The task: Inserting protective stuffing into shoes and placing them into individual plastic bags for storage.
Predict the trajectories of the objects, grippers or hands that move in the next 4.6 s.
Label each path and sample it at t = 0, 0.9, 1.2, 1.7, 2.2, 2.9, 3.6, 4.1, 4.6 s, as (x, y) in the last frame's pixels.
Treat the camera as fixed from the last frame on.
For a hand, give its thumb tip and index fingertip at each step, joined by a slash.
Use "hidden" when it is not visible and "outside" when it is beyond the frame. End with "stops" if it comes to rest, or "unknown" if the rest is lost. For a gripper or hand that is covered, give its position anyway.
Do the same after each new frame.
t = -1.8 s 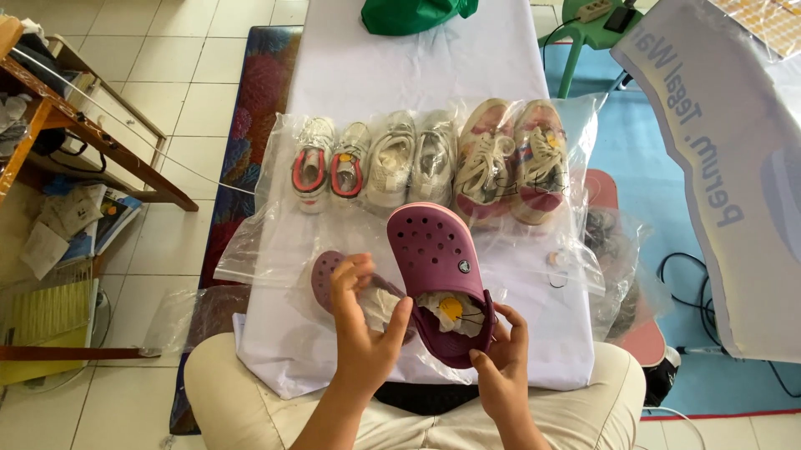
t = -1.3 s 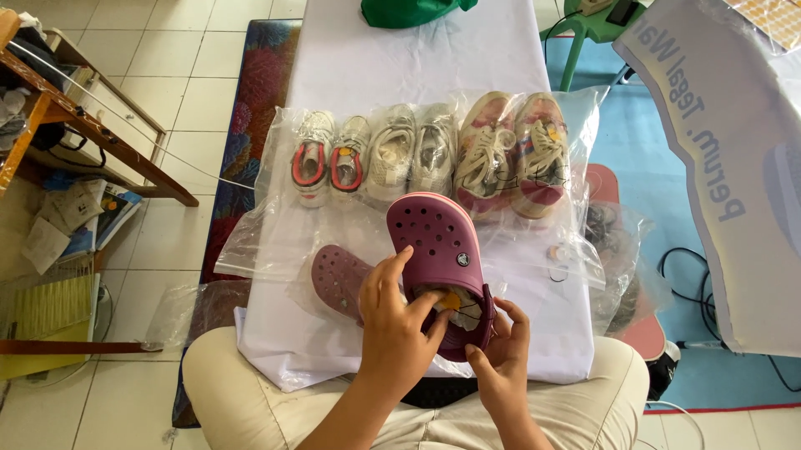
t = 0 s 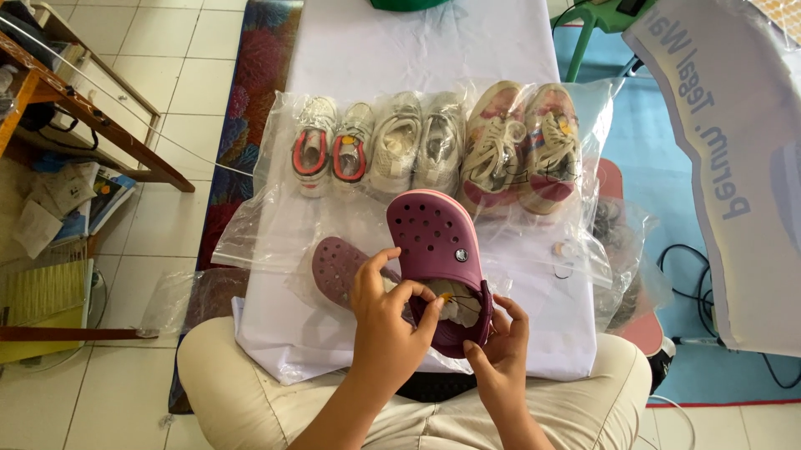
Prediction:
purple clog with yellow tag: (439, 270) (440, 268) (439, 269) (541, 265) (512, 285) stops
purple clog with white stuffing: (344, 275) (344, 275) (344, 275) (360, 277) (344, 265) (346, 283) (346, 283) (355, 293) (358, 304)
clear plastic bag: (350, 290) (350, 290) (350, 290) (408, 286) (384, 279) (380, 271) (399, 280) (395, 284) (395, 295)
small yellow tag with black string: (447, 297) (441, 290) (445, 285) (551, 277) (521, 291) (528, 297) stops
left hand: (437, 300)/(429, 303) (432, 298)/(427, 291) (432, 291)/(430, 281) (397, 290)/(399, 261) (372, 279)/(372, 255) (430, 321)/(423, 314) (356, 270)/(352, 260) (298, 271)/(299, 269) (301, 253)/(305, 248)
right hand: (467, 341)/(494, 299) (469, 337)/(494, 297) (473, 335)/(495, 294) (587, 320)/(588, 298) (558, 313)/(555, 296) (451, 324)/(445, 324) (424, 316)/(429, 304) (432, 314)/(427, 310) (419, 321)/(427, 315)

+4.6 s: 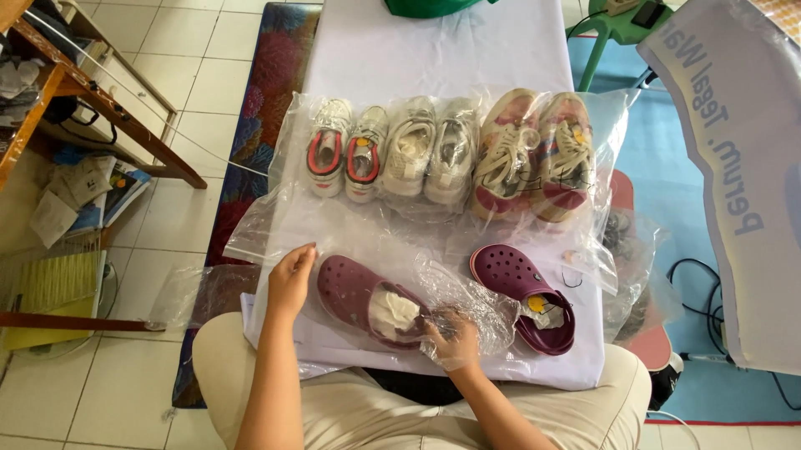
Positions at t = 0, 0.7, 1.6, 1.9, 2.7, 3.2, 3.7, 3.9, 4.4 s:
purple clog with yellow tag: (524, 295) (524, 295) (524, 295) (518, 292) (551, 286) (477, 267) (452, 268) (450, 270) (445, 271)
purple clog with white stuffing: (372, 301) (375, 304) (388, 312) (390, 302) stops
clear plastic bag: (403, 296) (405, 308) (407, 306) (409, 308) (409, 309) (380, 283) stops
small yellow tag with black string: (537, 304) (537, 304) (537, 304) (535, 304) (571, 296) (497, 286) (470, 295) (466, 294) (452, 300)
left hand: (311, 251)/(315, 246) (327, 253)/(327, 261) (304, 257)/(317, 259) (297, 268)/(307, 271) (304, 268)/(312, 271) (287, 264)/(289, 256) (474, 305)/(471, 288) (465, 302)/(454, 296) (456, 309)/(442, 294)
right hand: (424, 324)/(432, 318) (420, 326)/(422, 324) (438, 329)/(439, 309) (547, 327)/(541, 321) (601, 326)/(594, 308) (518, 327)/(520, 305) (481, 337)/(499, 309) (478, 340)/(496, 311) (475, 340)/(496, 309)

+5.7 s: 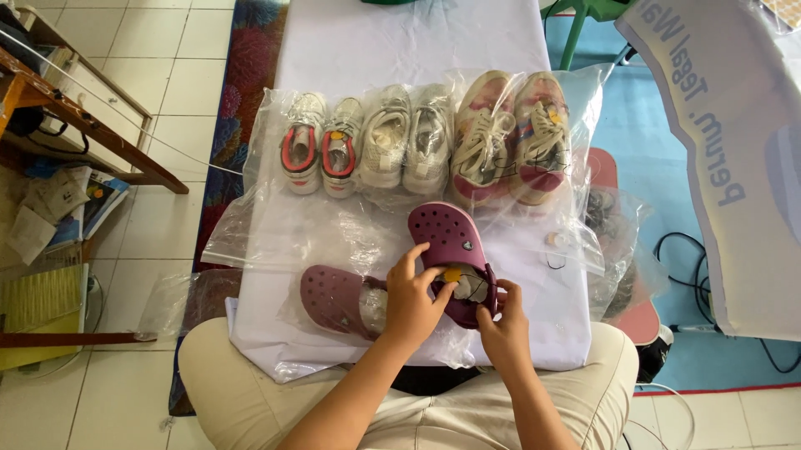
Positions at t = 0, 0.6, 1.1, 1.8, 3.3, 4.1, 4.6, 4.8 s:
purple clog with yellow tag: (453, 259) (440, 273) stops
small yellow tag with black string: (451, 275) (446, 287) (448, 288) (446, 288) (459, 289) stops
left hand: (453, 284)/(443, 271) (444, 293)/(438, 290) (447, 293)/(439, 291) (444, 293)/(440, 291) (464, 305)/(468, 297) (464, 303)/(472, 295) (460, 304)/(457, 304) (457, 306)/(454, 304)
right hand: (483, 310)/(491, 286) (473, 310)/(486, 291) (458, 314)/(467, 309) (455, 302)/(464, 304) (474, 311)/(477, 316) (473, 307)/(476, 314) (465, 306)/(471, 308) (466, 304)/(471, 306)

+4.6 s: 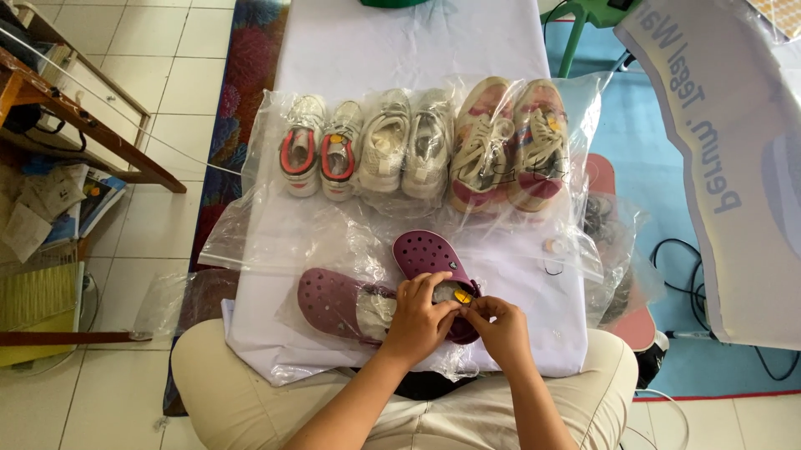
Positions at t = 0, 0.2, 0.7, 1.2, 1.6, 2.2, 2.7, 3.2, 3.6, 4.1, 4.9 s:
right hand: (463, 308)/(468, 311) (464, 307)/(469, 309) (464, 301)/(468, 300) (465, 303)/(466, 304) (464, 306)/(465, 299) (462, 303)/(470, 297) (461, 301)/(462, 292) (463, 303)/(464, 291) (459, 304)/(461, 293) (461, 308)/(461, 301) (462, 308)/(460, 301)

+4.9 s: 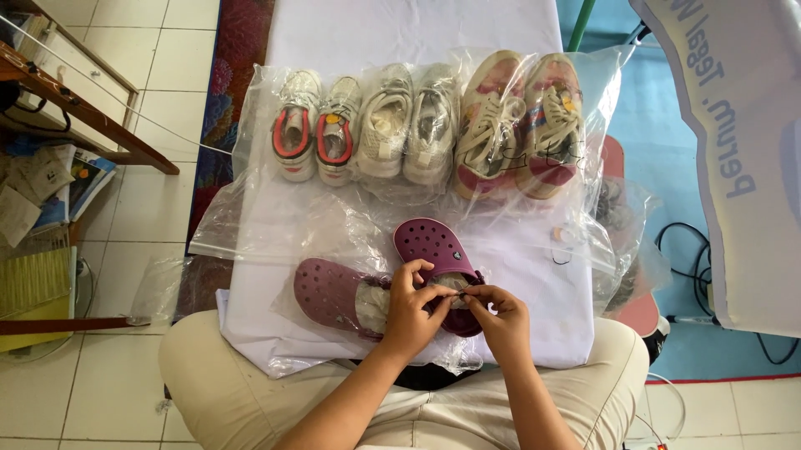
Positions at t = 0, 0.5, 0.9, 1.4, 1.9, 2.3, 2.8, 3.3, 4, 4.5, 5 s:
right hand: (464, 302)/(462, 295) (465, 300)/(463, 295) (463, 300)/(465, 291) (463, 300)/(463, 292) (472, 296)/(470, 284) (483, 293)/(480, 285) (485, 294)/(478, 288) (475, 293)/(468, 292) (467, 301)/(463, 295) stops

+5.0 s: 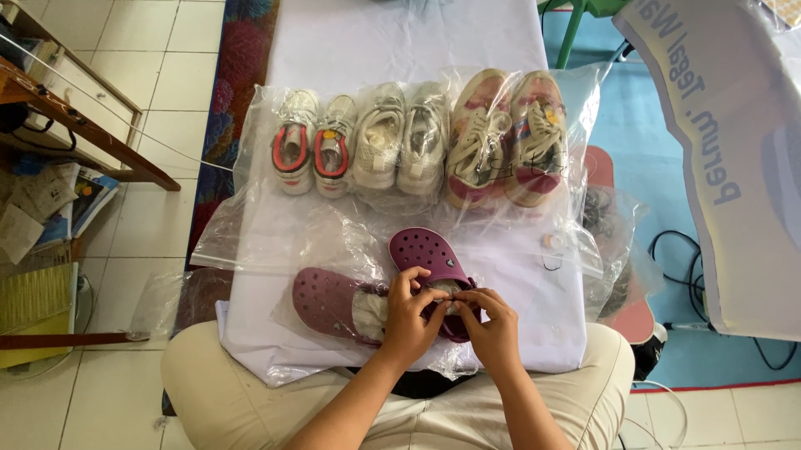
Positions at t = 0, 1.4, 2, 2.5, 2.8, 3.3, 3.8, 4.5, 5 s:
right hand: (457, 303)/(454, 297) (484, 293)/(481, 300) (466, 296)/(466, 302) (460, 301)/(460, 305) (458, 304)/(459, 305) (459, 303)/(459, 306) (457, 300)/(458, 310) (467, 298)/(469, 306) (463, 302)/(467, 309)

